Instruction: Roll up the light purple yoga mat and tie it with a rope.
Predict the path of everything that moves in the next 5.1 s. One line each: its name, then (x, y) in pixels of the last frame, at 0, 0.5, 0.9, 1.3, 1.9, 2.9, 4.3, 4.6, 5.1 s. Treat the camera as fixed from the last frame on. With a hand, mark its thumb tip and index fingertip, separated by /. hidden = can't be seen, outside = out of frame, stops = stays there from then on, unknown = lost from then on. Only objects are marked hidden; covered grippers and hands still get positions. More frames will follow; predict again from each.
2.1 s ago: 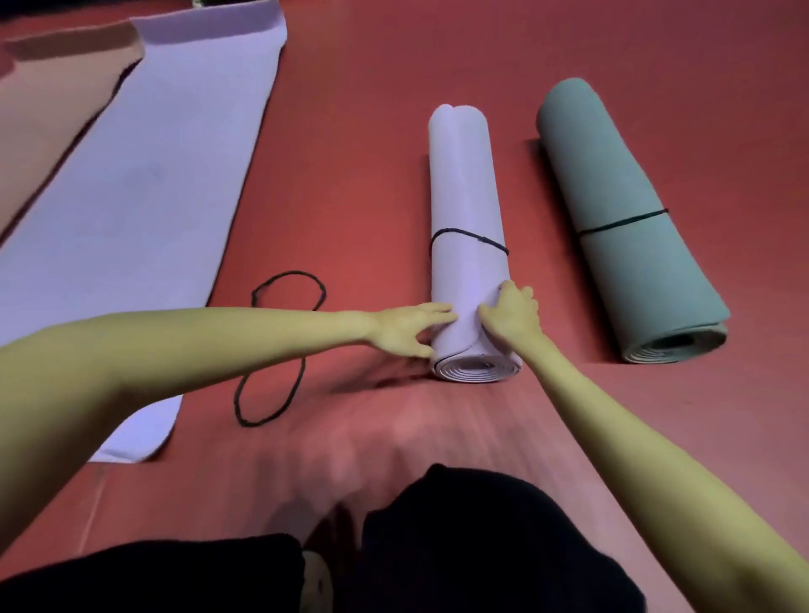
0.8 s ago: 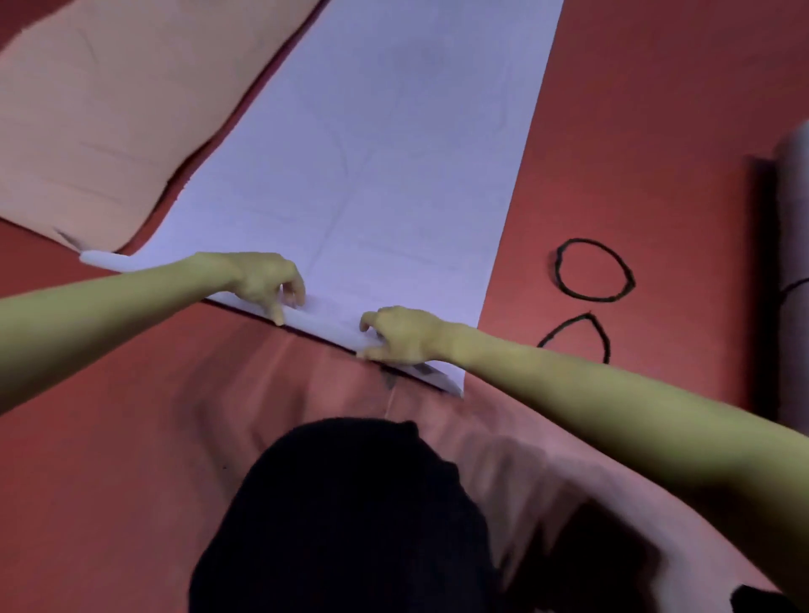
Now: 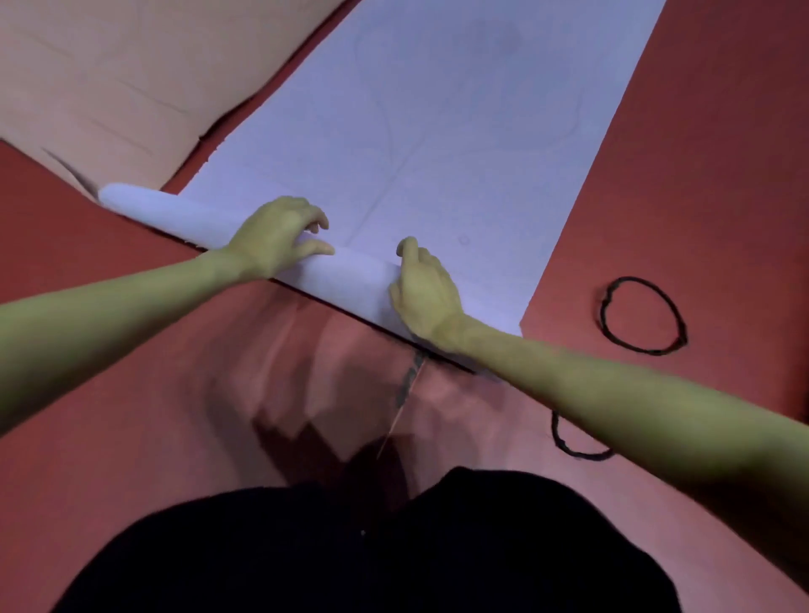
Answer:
light purple yoga mat with line markings: (411, 177) (388, 217) (392, 224) (381, 241) (380, 254) (387, 247) (387, 259) stops
left hand: (331, 252)/(317, 235) (240, 256)/(248, 234) (256, 261)/(262, 236) (268, 281)/(275, 256) (268, 318)/(271, 302) (275, 311)/(268, 291) (257, 289)/(277, 284) (262, 286)/(280, 281) (259, 282)/(242, 274)
right hand: (404, 285)/(406, 256) (376, 316)/(390, 303) (369, 333)/(394, 312) (348, 334)/(372, 317) (329, 364)/(340, 362) (348, 363)/(344, 356) (328, 335)/(358, 336) (325, 339)/(357, 332) (333, 325)/(353, 328)

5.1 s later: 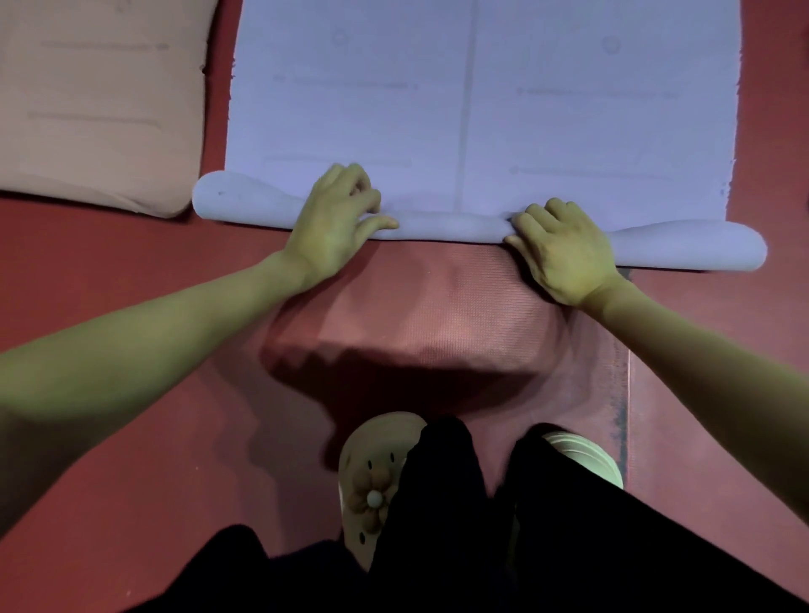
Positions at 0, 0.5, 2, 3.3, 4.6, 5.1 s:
light purple yoga mat with line markings: (470, 142) (472, 124) (474, 58) (480, 25) (484, 110) (485, 99)
left hand: (393, 217)/(364, 219) (395, 199)/(362, 210) (400, 172)/(381, 170) (392, 162)/(365, 131) (405, 241)/(365, 207) (406, 203)/(373, 184)
right hand: (509, 228)/(522, 224) (516, 208)/(533, 212) (493, 182)/(524, 176) (502, 160)/(526, 137) (513, 235)/(527, 211) (509, 222)/(545, 189)

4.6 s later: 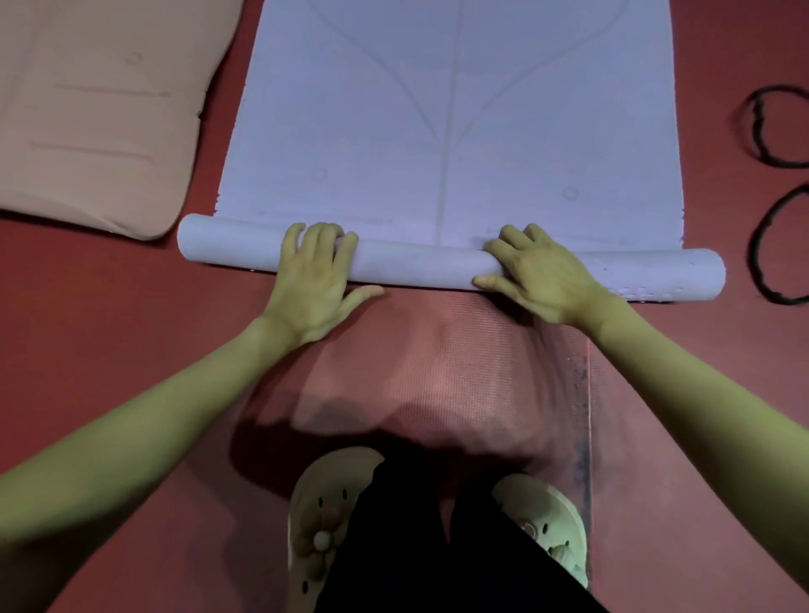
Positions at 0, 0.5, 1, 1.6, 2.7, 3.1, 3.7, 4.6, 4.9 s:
light purple yoga mat with line markings: (449, 162) (450, 153) (451, 150) (456, 121) (449, 96) (455, 86) (451, 135) (451, 175) (454, 162)
left hand: (374, 276)/(338, 242) (376, 240)/(348, 223) (385, 234)/(364, 206) (396, 213)/(374, 180) (404, 180)/(393, 137) (410, 158)/(395, 120) (416, 222)/(383, 192) (411, 253)/(399, 218) (413, 252)/(394, 214)
right hand: (475, 274)/(492, 254) (473, 262)/(507, 235) (478, 224)/(513, 203) (476, 207)/(512, 193) (482, 174)/(499, 139) (463, 184)/(497, 127) (472, 241)/(496, 203) (462, 281)/(495, 230) (466, 256)/(488, 215)

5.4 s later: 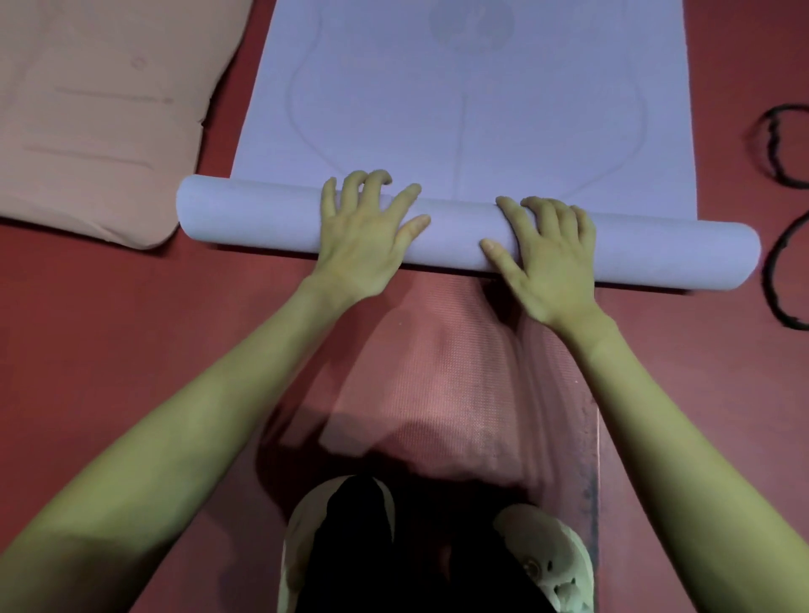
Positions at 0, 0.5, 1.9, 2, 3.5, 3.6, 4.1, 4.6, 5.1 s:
light purple yoga mat with line markings: (463, 154) (463, 127) (474, 106) (471, 136) (469, 143) (470, 141) (472, 121) (477, 87) (470, 156)
left hand: (419, 218)/(406, 193) (426, 176)/(414, 168) (431, 214)/(403, 153) (429, 254)/(401, 192) (424, 228)/(412, 196) (422, 223)/(406, 191) (418, 200)/(405, 164) (407, 225)/(397, 138) (397, 309)/(386, 234)
right hand: (489, 237)/(508, 199) (503, 211)/(523, 173) (498, 233)/(520, 178) (497, 274)/(516, 216) (510, 247)/(522, 203) (511, 236)/(521, 196) (502, 230)/(527, 176) (493, 225)/(515, 146) (490, 315)/(504, 238)

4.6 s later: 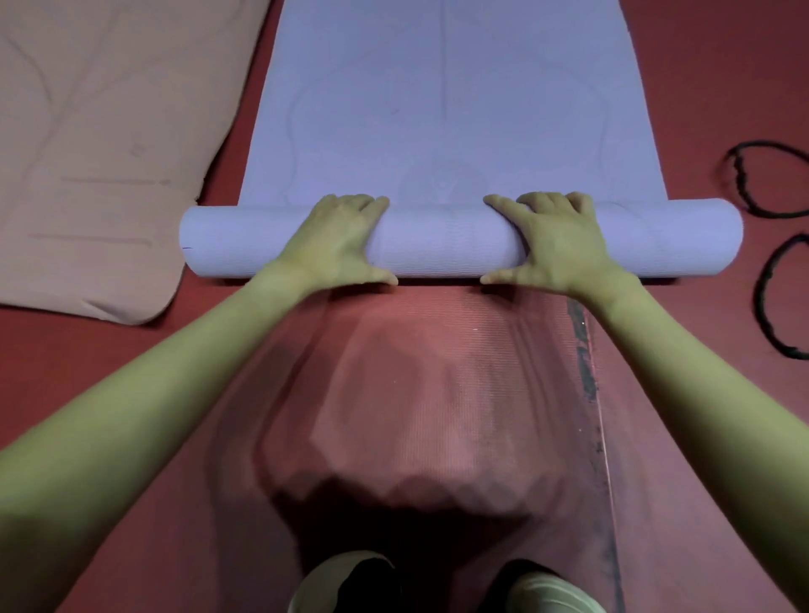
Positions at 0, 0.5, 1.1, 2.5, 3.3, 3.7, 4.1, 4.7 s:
light purple yoga mat with line markings: (450, 154) (448, 220) (446, 235) (450, 178) (451, 177) (450, 238) (450, 224) (448, 201)
left hand: (395, 284)/(380, 203) (389, 372)/(375, 296) (404, 382)/(381, 297) (377, 245)/(378, 206) (398, 307)/(387, 217) (395, 400)/(378, 306) (381, 309)/(374, 271) (389, 292)/(379, 251)
right hand: (478, 279)/(493, 202) (483, 372)/(490, 291) (480, 378)/(492, 298) (508, 277)/(527, 224) (510, 308)/(521, 225) (517, 407)/(519, 316) (509, 358)/(526, 278) (517, 264)/(529, 237)

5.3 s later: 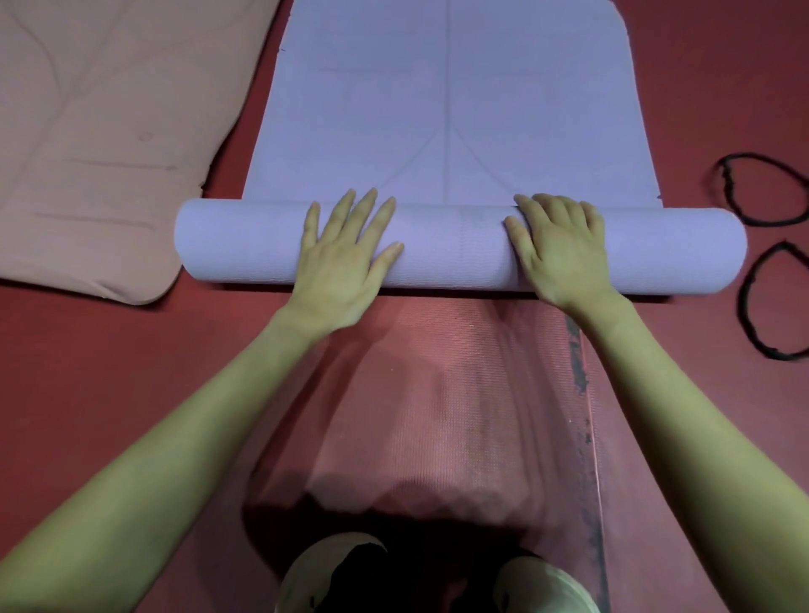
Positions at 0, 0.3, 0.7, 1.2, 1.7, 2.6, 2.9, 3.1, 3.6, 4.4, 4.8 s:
light purple yoga mat with line markings: (450, 164) (451, 150) (453, 125) (448, 166) (451, 200) (454, 154) (453, 149) (452, 140) (454, 117) (457, 220) (458, 213)
left hand: (393, 245)/(384, 201) (395, 199)/(390, 163) (403, 250)/(392, 150) (391, 313)/(391, 217) (412, 358)/(399, 265) (405, 226)/(402, 201) (403, 237)/(395, 191) (400, 224)/(395, 180) (410, 247)/(406, 148) (378, 367)/(381, 264) (397, 311)/(385, 247)
right hand: (514, 221)/(526, 200) (516, 235)/(529, 187) (491, 244)/(514, 154) (506, 320)/(513, 226) (508, 366)/(504, 277) (513, 234)/(523, 216) (515, 224)/(525, 193) (514, 200)/(524, 178) (489, 257)/(530, 154) (520, 384)/(525, 279) (523, 362)/(511, 259)

